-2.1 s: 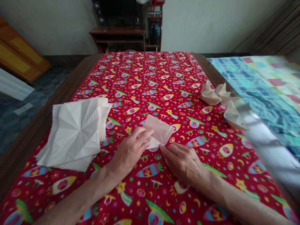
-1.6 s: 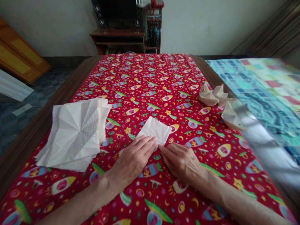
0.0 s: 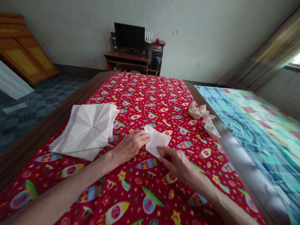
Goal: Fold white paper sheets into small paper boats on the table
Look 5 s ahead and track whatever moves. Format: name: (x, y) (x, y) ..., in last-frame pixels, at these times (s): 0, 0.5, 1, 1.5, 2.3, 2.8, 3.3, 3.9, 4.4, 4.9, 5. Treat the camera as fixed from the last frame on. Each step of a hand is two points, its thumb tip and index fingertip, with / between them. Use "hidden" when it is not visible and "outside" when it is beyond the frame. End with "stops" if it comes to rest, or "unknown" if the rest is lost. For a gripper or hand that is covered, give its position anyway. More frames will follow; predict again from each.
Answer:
left hand: (145, 142)/(152, 140) (150, 139)/(154, 136) (151, 136)/(150, 135) (152, 137)/(148, 136) (151, 138)/(148, 135) (150, 136)/(150, 123) (145, 129)/(145, 116) (145, 154)/(152, 144) (145, 155)/(151, 144) (144, 153)/(151, 147) (144, 153)/(151, 147)
right hand: (162, 158)/(158, 150) (161, 146)/(157, 146) (158, 150)/(153, 149) (158, 150)/(153, 150) (158, 150)/(153, 150) (154, 146)/(153, 141) (155, 146)/(152, 139) (155, 145)/(152, 140) (155, 146)/(152, 140) (161, 163)/(156, 155) (162, 160)/(156, 155)

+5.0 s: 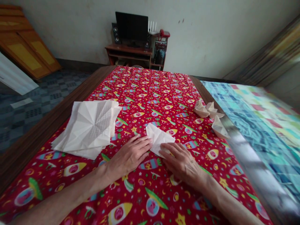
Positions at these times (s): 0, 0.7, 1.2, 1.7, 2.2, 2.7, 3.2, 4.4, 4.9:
left hand: (147, 153)/(154, 146) (145, 152)/(153, 147) (147, 152)/(155, 145) (148, 155)/(156, 148) (145, 157)/(154, 150) (144, 157)/(154, 150) (140, 159)/(151, 151) (153, 146)/(158, 131) (153, 141)/(152, 130)
right hand: (166, 160)/(160, 155) (159, 152)/(159, 157) (158, 145)/(164, 152) (158, 145)/(163, 149) (159, 152)/(156, 151) (166, 170)/(158, 157) (172, 170)/(164, 160) (170, 153)/(171, 152) (169, 140)/(172, 143)

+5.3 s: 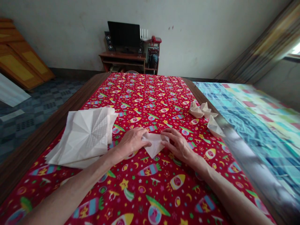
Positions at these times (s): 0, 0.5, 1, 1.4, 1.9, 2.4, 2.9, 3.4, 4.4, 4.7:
left hand: (149, 143)/(147, 137) (148, 141)/(146, 139) (145, 138)/(144, 140) (140, 143)/(145, 143) (147, 155)/(157, 145) (153, 160)/(159, 147) (141, 144)/(143, 143) (148, 143)/(148, 134) (141, 147)/(143, 148) (141, 145)/(141, 147)
right hand: (163, 141)/(160, 135) (159, 143)/(160, 139) (162, 141)/(162, 144) (165, 147)/(160, 146) (168, 154)/(158, 146) (160, 167)/(157, 146) (165, 148)/(164, 149) (162, 145)/(162, 132) (161, 146)/(163, 148) (166, 147)/(162, 148)

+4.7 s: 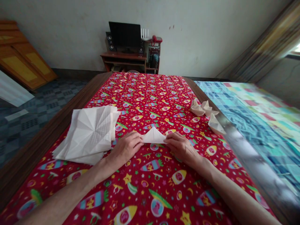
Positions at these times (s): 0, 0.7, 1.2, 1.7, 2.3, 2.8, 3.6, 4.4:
folded white paper sheet: (154, 136) (153, 136) (155, 135) (153, 134) (154, 135) (152, 135) (149, 133) (151, 126)
left hand: (143, 142)/(143, 144) (142, 135)/(140, 140) (147, 138)/(152, 135) (157, 152)/(162, 140) (149, 153)/(155, 141) (138, 140)/(143, 136) (139, 137)/(145, 132) (150, 131)/(153, 118)
right hand: (167, 144)/(164, 145) (166, 137)/(170, 141) (165, 137)/(169, 141) (166, 137)/(166, 134) (166, 158)/(160, 142) (158, 144)/(157, 140) (153, 138)/(152, 138) (156, 130)/(157, 131)

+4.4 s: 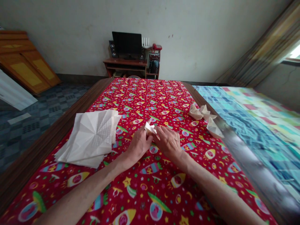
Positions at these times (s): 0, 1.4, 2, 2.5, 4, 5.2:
folded white paper sheet: (150, 129) (153, 138) (153, 141) stops
left hand: (150, 134)/(153, 121) (146, 136)/(155, 130) (148, 141)/(155, 134) (149, 141)/(154, 134) (147, 146)/(151, 144) (142, 143)/(151, 140)
right hand: (155, 133)/(156, 134) (157, 133)/(157, 135) (159, 139)/(155, 136) (158, 140)/(155, 137) (159, 149)/(155, 146) (158, 151)/(153, 145)

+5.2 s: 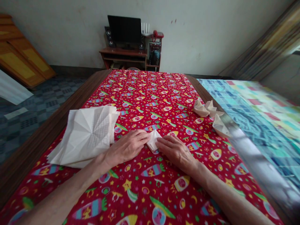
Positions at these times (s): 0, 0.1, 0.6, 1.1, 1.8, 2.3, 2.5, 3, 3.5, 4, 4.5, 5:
left hand: (143, 143)/(153, 139) (143, 145)/(153, 140) (147, 146)/(152, 143) (147, 142)/(151, 142) (147, 135)/(145, 138) (147, 134)/(147, 130) (150, 141)/(158, 134) (152, 153)/(159, 142) (152, 154)/(158, 141) (144, 147)/(148, 137) (150, 134)/(147, 139) (153, 129)/(154, 129)
right hand: (160, 151)/(155, 145) (160, 152)/(154, 145) (158, 151)/(154, 145) (161, 146)/(156, 144) (162, 137)/(165, 142) (160, 138)/(165, 142) (161, 138)/(165, 142) (161, 137)/(164, 141) (160, 156)/(152, 142) (166, 155)/(159, 143) (160, 142)/(159, 141) (161, 131)/(157, 123)

